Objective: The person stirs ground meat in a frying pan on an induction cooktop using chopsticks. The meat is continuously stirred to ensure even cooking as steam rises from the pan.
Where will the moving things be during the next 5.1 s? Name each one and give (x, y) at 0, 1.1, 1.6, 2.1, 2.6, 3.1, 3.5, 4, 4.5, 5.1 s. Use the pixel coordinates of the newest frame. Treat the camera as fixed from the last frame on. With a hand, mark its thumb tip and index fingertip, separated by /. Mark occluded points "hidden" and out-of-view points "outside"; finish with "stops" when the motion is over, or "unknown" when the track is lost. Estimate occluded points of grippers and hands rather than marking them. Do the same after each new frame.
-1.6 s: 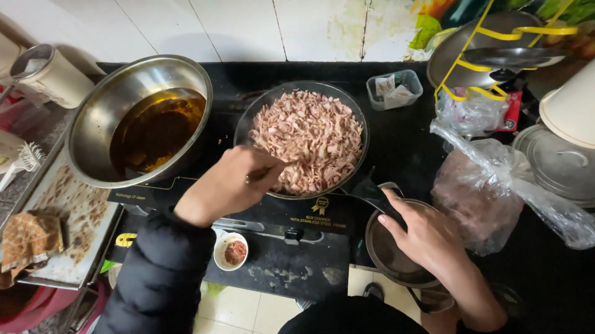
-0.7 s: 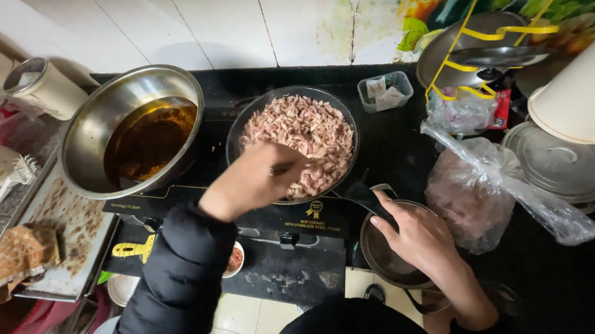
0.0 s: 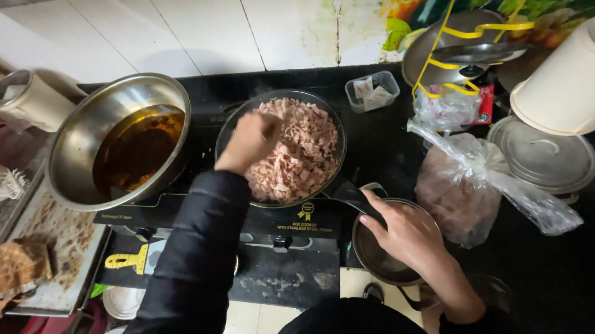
wooden chopsticks: (272, 128) (293, 136) (298, 133) (283, 141) (266, 153) (279, 186) (281, 150) (259, 177) (253, 156) (250, 185)
left hand: (286, 132)/(282, 137) (296, 134)/(296, 145) (304, 131)/(301, 146) (286, 140)/(288, 151) (275, 151)/(274, 164) (290, 187)/(291, 201) (288, 148)/(290, 157) (274, 176)/(266, 195) (261, 161)/(271, 163) (269, 184)/(262, 201)

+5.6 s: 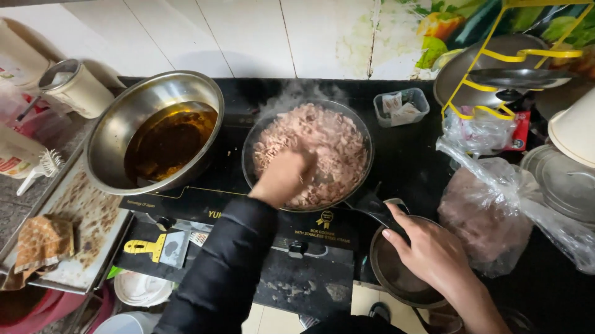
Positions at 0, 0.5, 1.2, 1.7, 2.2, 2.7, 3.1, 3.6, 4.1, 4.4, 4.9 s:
wooden chopsticks: (303, 165) (276, 180) (273, 154) (303, 201) (305, 186) (301, 136) (308, 183) (281, 119) (310, 176) (327, 155) (309, 135)
left hand: (313, 167)/(306, 173) (295, 181)/(282, 200) (278, 150)/(273, 161) (316, 200)/(309, 212) (315, 187)/(312, 198) (309, 134)/(303, 145) (315, 185)/(313, 199) (284, 121)/(281, 134) (321, 178)/(320, 193) (335, 154)/(348, 155) (317, 130)/(312, 144)

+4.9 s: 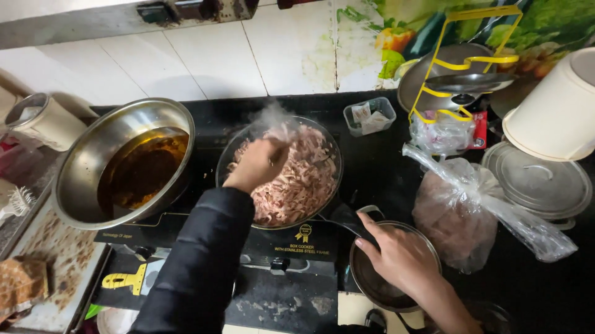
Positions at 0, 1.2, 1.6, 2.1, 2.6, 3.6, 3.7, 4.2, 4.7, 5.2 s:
wooden chopsticks: (278, 153) (300, 149) (268, 158) (279, 177) (271, 196) (248, 161) (262, 178) (257, 190) (242, 179) (251, 224)
shredded pink meat: (288, 176) (290, 182) (286, 182) (283, 179) (281, 174) (284, 174) (282, 174) (280, 175) (281, 177) (274, 176)
left hand: (285, 147)/(282, 161) (304, 148)/(312, 152) (274, 156)/(273, 170) (290, 176)/(295, 182) (288, 199)/(275, 214) (255, 158)/(253, 166) (266, 175)/(260, 188) (271, 189)/(268, 204) (254, 179)/(256, 187) (266, 226)/(264, 245)

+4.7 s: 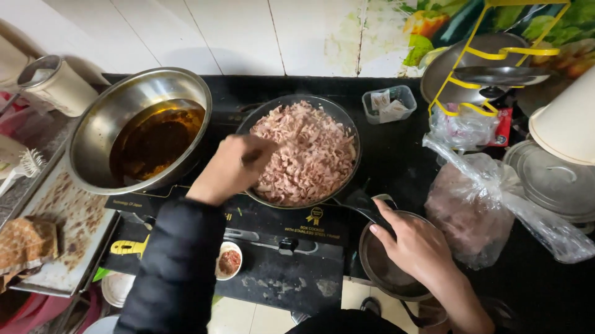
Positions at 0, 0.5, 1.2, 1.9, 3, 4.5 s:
wooden chopsticks: (263, 152) (272, 197) (257, 169) (250, 154) (262, 169) (239, 213)
shredded pink meat: (303, 153) (298, 151) (301, 151) (302, 151) (302, 150) (276, 153)
left hand: (275, 153)/(277, 162) (287, 200)/(282, 219) (264, 163)/(255, 178) (257, 152)/(256, 163) (274, 164)/(255, 183) (243, 215)/(255, 210)
right hand: (375, 229)/(376, 199) (375, 227)/(376, 198) (374, 226)/(375, 197) (374, 227)/(375, 198) (374, 228)/(376, 198) (362, 183)/(365, 183)

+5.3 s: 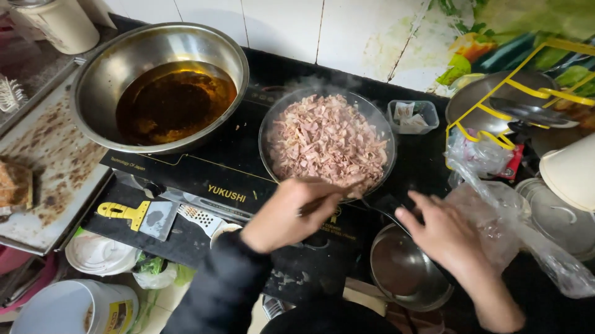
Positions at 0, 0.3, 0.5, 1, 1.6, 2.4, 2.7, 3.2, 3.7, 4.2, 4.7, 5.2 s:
wooden chopsticks: (328, 197) (328, 173) (330, 158) (344, 206) (304, 160) (320, 168) (319, 108) (358, 172) (314, 109) (347, 194) (300, 119) (333, 185)
shredded pink meat: (327, 143) (338, 140) (338, 144) (332, 143) (316, 141) (338, 143) (342, 147) (363, 146) (340, 148) (358, 144) (342, 148) (362, 143)
left hand: (339, 199)/(349, 199) (349, 178)/(344, 184) (345, 157)/(333, 171) (354, 203)/(346, 216) (316, 158)/(305, 174) (333, 170)/(339, 172) (326, 112)/(329, 121) (358, 185)/(361, 186) (321, 114)/(319, 121) (352, 185)/(350, 200) (312, 119)/(314, 121) (348, 185)/(344, 204)
right hand: (397, 208)/(407, 194) (395, 225)/(404, 208) (395, 225)/(404, 206) (396, 225)/(403, 205) (399, 224)/(409, 204) (398, 226)/(405, 204) (397, 226)/(404, 203) stops

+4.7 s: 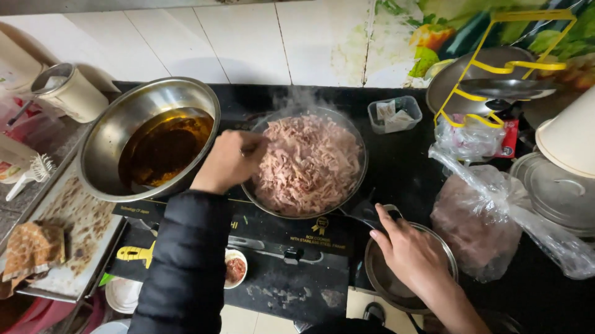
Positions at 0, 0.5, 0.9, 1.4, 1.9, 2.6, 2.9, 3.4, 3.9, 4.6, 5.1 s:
wooden chopsticks: (257, 147) (282, 205) (279, 166) (289, 159) (282, 156) (280, 163) (281, 159) (297, 172) (274, 152) (299, 202) (296, 180)
left hand: (266, 145)/(272, 145) (296, 202)/(294, 221) (285, 163)/(275, 181) (300, 155)/(292, 171) (292, 155)/(293, 171) (288, 166)/(276, 177) (292, 159)/(296, 169) (304, 173)/(298, 193) (282, 149)/(284, 162) (308, 195)/(303, 206) (301, 187)/(298, 202)

